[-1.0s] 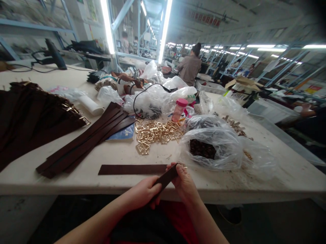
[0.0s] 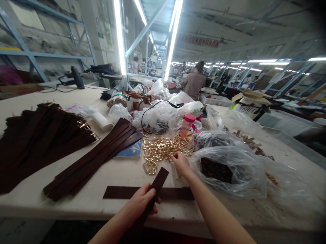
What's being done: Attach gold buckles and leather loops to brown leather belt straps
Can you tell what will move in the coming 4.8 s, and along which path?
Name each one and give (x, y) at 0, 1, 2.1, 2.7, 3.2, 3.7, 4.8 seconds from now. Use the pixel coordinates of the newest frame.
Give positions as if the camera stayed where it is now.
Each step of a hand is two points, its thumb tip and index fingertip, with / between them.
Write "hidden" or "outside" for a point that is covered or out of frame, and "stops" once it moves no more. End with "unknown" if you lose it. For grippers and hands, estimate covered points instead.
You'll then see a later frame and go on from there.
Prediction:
brown leather belt strap: (152, 194) (167, 224) (171, 228) (168, 231) (171, 218) (168, 210) (169, 212)
gold buckle: (172, 157) (172, 214) (173, 218) (171, 220) (173, 216) (171, 206) (172, 212)
left hand: (158, 189)/(157, 192) (177, 217)/(175, 219) (179, 221)/(179, 228) (177, 227)/(177, 234) (182, 227)/(180, 231) (175, 210)/(175, 202) (178, 212)/(176, 207)
right hand: (173, 157)/(174, 159) (176, 214)/(171, 208) (179, 219)/(179, 212) (178, 223)/(176, 218) (179, 213)/(178, 208) (195, 190)/(189, 192) (221, 167)/(217, 164)

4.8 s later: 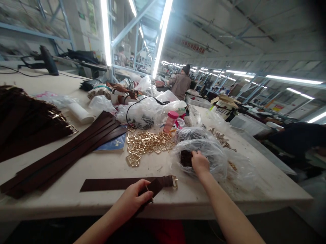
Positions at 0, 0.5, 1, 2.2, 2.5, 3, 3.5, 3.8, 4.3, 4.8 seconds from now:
brown leather belt strap: (147, 193) (148, 189) (148, 194) (149, 198) (147, 192) (146, 198) (145, 206) (145, 207) (145, 208) (144, 213)
gold buckle: (149, 192) (150, 188) (151, 194) (152, 197) (149, 191) (147, 192) (151, 196) (161, 193) (165, 195) (165, 197)
small brown leather loops: hidden (184, 169) (161, 186) (160, 192) (155, 186) (156, 196) (148, 211) (156, 201) (157, 197) (155, 206)
left hand: (154, 192)/(153, 189) (154, 189)/(154, 185) (155, 196)/(154, 192) (155, 201)/(157, 196) (152, 195)/(152, 183) (147, 196)/(150, 179) (147, 199)/(147, 182) (148, 210)/(150, 211) (153, 203)/(155, 201) (149, 215)/(155, 211)
right hand: (195, 156)/(192, 154) (183, 165)/(180, 161) (162, 179)/(157, 183) (158, 179)/(150, 179) (156, 184)/(155, 188) (167, 184)/(158, 194) (149, 204)/(149, 203) (157, 195)/(160, 199) (152, 199)/(151, 192) (158, 196)/(155, 194)

